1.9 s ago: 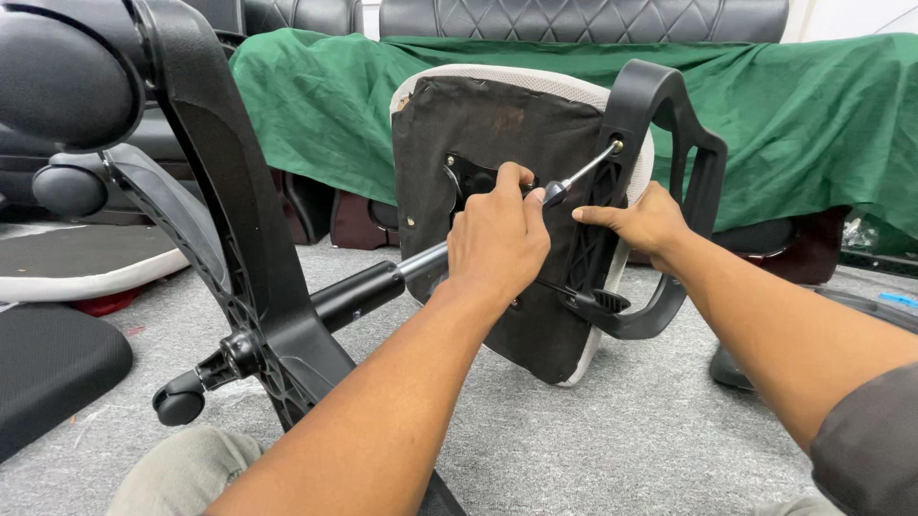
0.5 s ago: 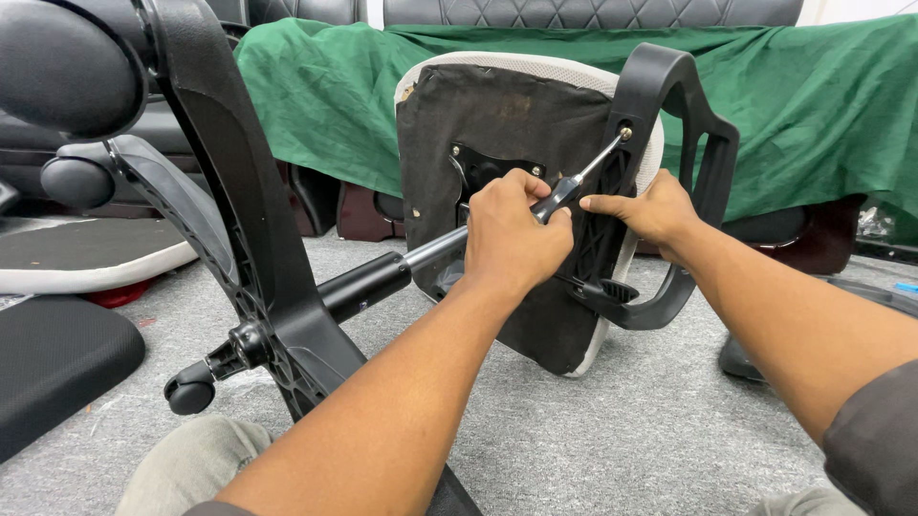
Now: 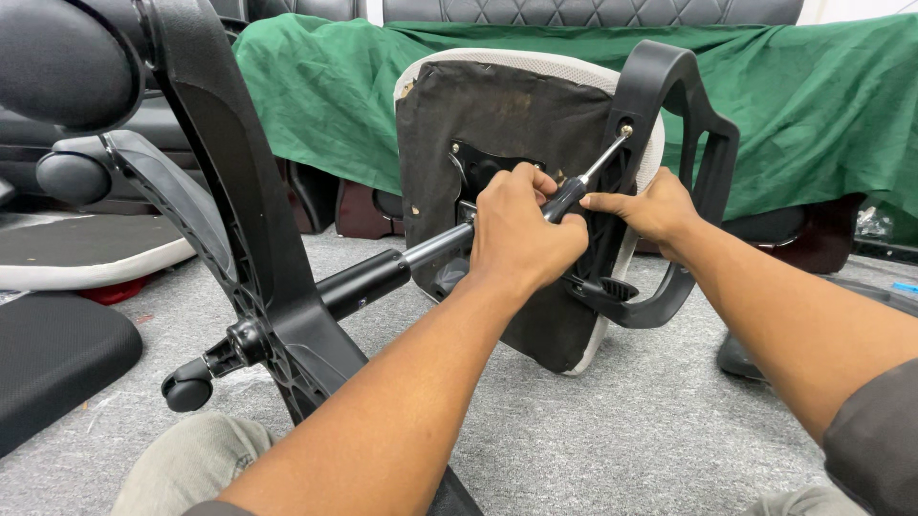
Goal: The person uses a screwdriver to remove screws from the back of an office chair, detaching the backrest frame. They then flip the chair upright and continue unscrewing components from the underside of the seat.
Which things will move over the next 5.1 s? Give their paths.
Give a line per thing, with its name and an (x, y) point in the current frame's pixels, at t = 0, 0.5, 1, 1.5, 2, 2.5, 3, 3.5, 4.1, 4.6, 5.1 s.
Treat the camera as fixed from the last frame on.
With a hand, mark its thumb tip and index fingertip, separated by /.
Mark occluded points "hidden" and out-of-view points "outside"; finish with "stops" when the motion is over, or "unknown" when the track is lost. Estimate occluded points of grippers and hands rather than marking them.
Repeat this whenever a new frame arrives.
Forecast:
screwdriver with black handle: (575, 186) (567, 175) (573, 187) (574, 176) (555, 163) (549, 166) (584, 108) (591, 93) (592, 114) (585, 113) (571, 113)
left hand: (572, 208)/(548, 196) (558, 186)/(539, 162) (549, 182)/(548, 184) (566, 202)/(550, 192) (559, 191)/(542, 188) (568, 181)/(556, 182) (605, 126)/(583, 122) (617, 110)/(594, 118) (618, 130)/(604, 141) (616, 125)/(600, 149) (614, 124)/(607, 133)
right hand: (585, 204)/(620, 192) (586, 205)/(621, 196) (586, 205)/(628, 196) (587, 206)/(620, 197) (585, 205)/(624, 193) (587, 205)/(616, 192) (573, 206)/(629, 185) (576, 210)/(603, 184) (582, 207)/(605, 186) (586, 209)/(600, 188) (580, 210)/(595, 188)

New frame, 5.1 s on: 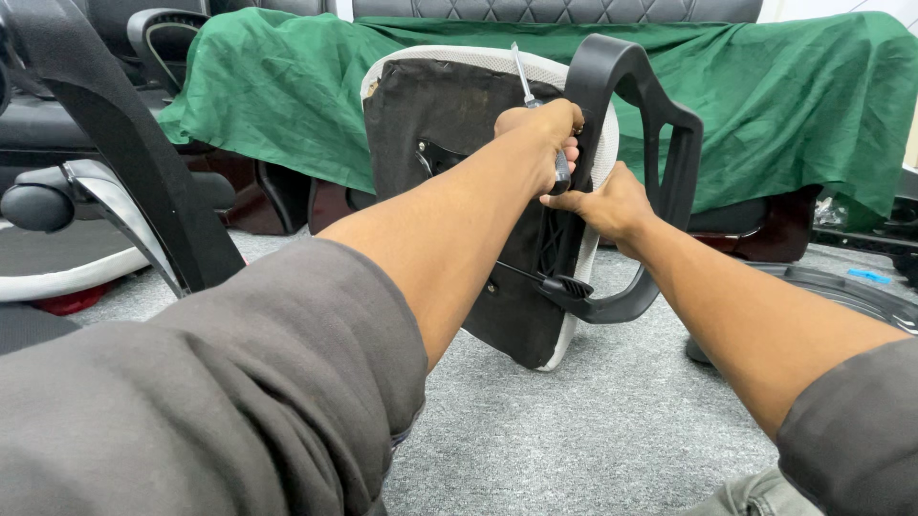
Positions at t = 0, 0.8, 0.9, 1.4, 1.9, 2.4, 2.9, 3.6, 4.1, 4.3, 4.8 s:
screwdriver with black handle: (535, 109) (538, 109) (536, 110) (536, 110) (535, 112) (529, 117) (530, 115) (520, 138) (509, 189) (512, 193) (542, 185)
left hand: (578, 120)/(571, 130) (572, 114)/(573, 135) (577, 116)/(573, 131) (570, 116)/(573, 130) (572, 122)/(576, 133) (581, 117)/(575, 125) (568, 120)/(571, 126) (551, 135)/(553, 152) (514, 198)/(514, 217) (514, 210)/(518, 232) (545, 203)/(533, 181)
right hand: (546, 207)/(561, 185) (547, 205)/(562, 184) (547, 204)/(562, 184) (545, 205)/(557, 184) (547, 207)/(558, 185) (548, 208)/(561, 186) (547, 203)/(559, 183) (551, 200)/(561, 184) (561, 208)/(568, 188) (570, 204)/(574, 185) (568, 200)/(574, 187)

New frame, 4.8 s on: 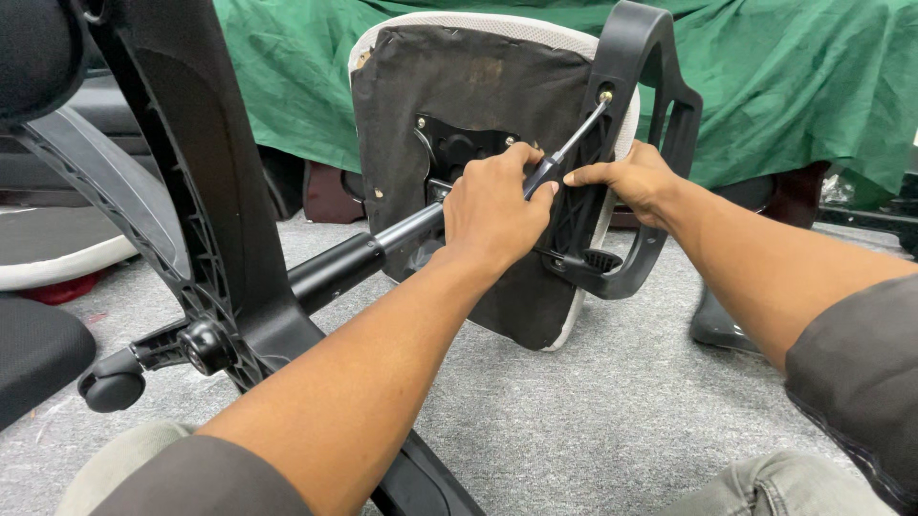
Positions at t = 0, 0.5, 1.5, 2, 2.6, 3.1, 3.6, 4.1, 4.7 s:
screwdriver with black handle: (548, 166) (541, 161) (543, 142) (526, 133) (535, 137) (542, 135) (562, 61) (576, 46) (568, 67)
left hand: (552, 185)/(538, 162) (546, 180)/(531, 155) (540, 173)/(526, 134) (511, 120)/(507, 115) (529, 151)/(511, 138) (579, 158)/(519, 148) (583, 76)/(576, 106) (609, 84)/(587, 105) (604, 95)/(576, 117)

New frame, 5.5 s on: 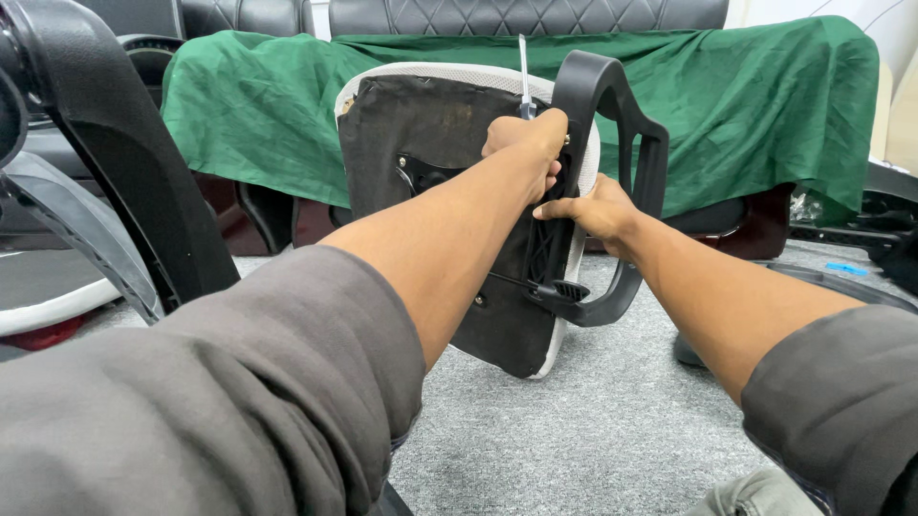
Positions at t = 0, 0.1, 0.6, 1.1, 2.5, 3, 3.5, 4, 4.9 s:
screwdriver with black handle: (526, 109) (532, 108) (537, 103) (557, 105) (508, 188) (524, 194) (591, 224) (660, 300) (670, 373)
brass screw: (565, 139) (566, 138) (567, 140) (568, 143) (540, 212) (558, 219) (618, 261) hidden hidden
left hand: (552, 130)/(555, 148) (560, 133)/(557, 147) (550, 133)/(552, 155) (567, 145)/(551, 140) (531, 210)/(521, 236) (549, 219)/(541, 239) (614, 260)/(606, 270) (675, 327)/(653, 345) (687, 394)/(665, 412)
right hand: (540, 218)/(546, 197) (540, 217)/(548, 196) (541, 217)/(545, 195) (539, 215)/(547, 194) (553, 218)/(588, 193) (575, 229)/(576, 213) (630, 260)/(630, 260) (761, 349)/(754, 352) (840, 508)/(843, 508)

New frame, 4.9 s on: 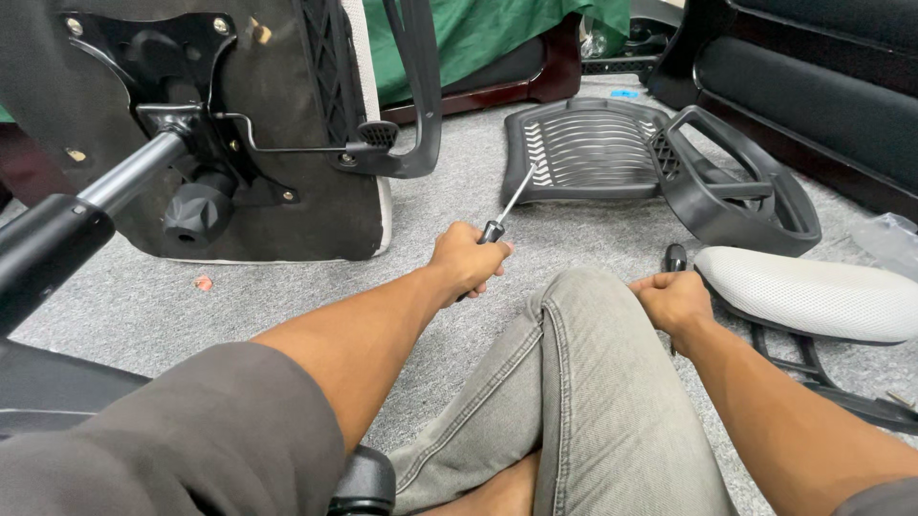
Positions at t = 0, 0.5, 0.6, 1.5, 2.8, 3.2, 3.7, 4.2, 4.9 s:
screwdriver with black handle: (493, 231) (496, 223) (496, 220) (408, 124) (257, 140) (289, 233) (304, 242) (308, 217) (319, 215)
left hand: (510, 246)/(495, 268) (512, 240)/(498, 262) (511, 235)/(500, 255) (410, 113)/(432, 170) (248, 137)/(279, 198) (296, 215)/(290, 250) (305, 244)/(314, 264) (297, 245)/(309, 258) (315, 224)/(328, 249)
right hand: (629, 298)/(631, 298) (628, 300)/(633, 301) (635, 298)/(637, 297) (522, 173)/(519, 173) (385, 118)/(401, 139) (384, 118)/(404, 138) (382, 125)/(399, 147) stops

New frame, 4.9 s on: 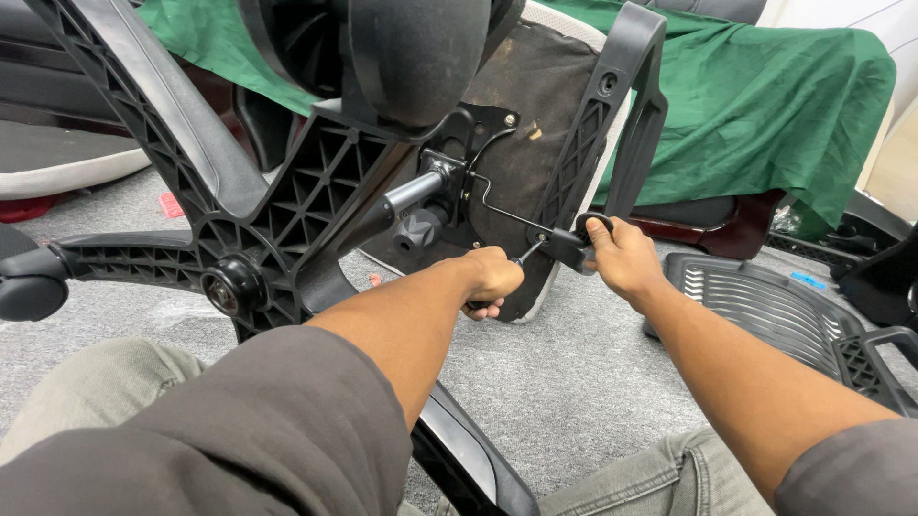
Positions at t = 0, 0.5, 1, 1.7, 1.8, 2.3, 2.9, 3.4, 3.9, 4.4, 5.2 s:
left hand: (507, 272)/(505, 295) (506, 271)/(505, 291) (505, 272)/(506, 292) (505, 271)/(510, 285) (505, 272)/(510, 288) (520, 273)/(503, 287) (506, 285)/(495, 276) (505, 288)/(502, 286) (513, 277)/(502, 276) (515, 274)/(512, 289) (517, 289)/(511, 279)
right hand: (590, 220)/(590, 240) (590, 219)/(591, 240) (591, 220)/(590, 241) (591, 187)/(583, 194) (570, 190)/(578, 193) (573, 150)/(629, 134) (553, 169)/(601, 167) (555, 175)/(583, 184) (555, 174)/(589, 183) (561, 172)/(597, 179) (563, 173)/(592, 183)

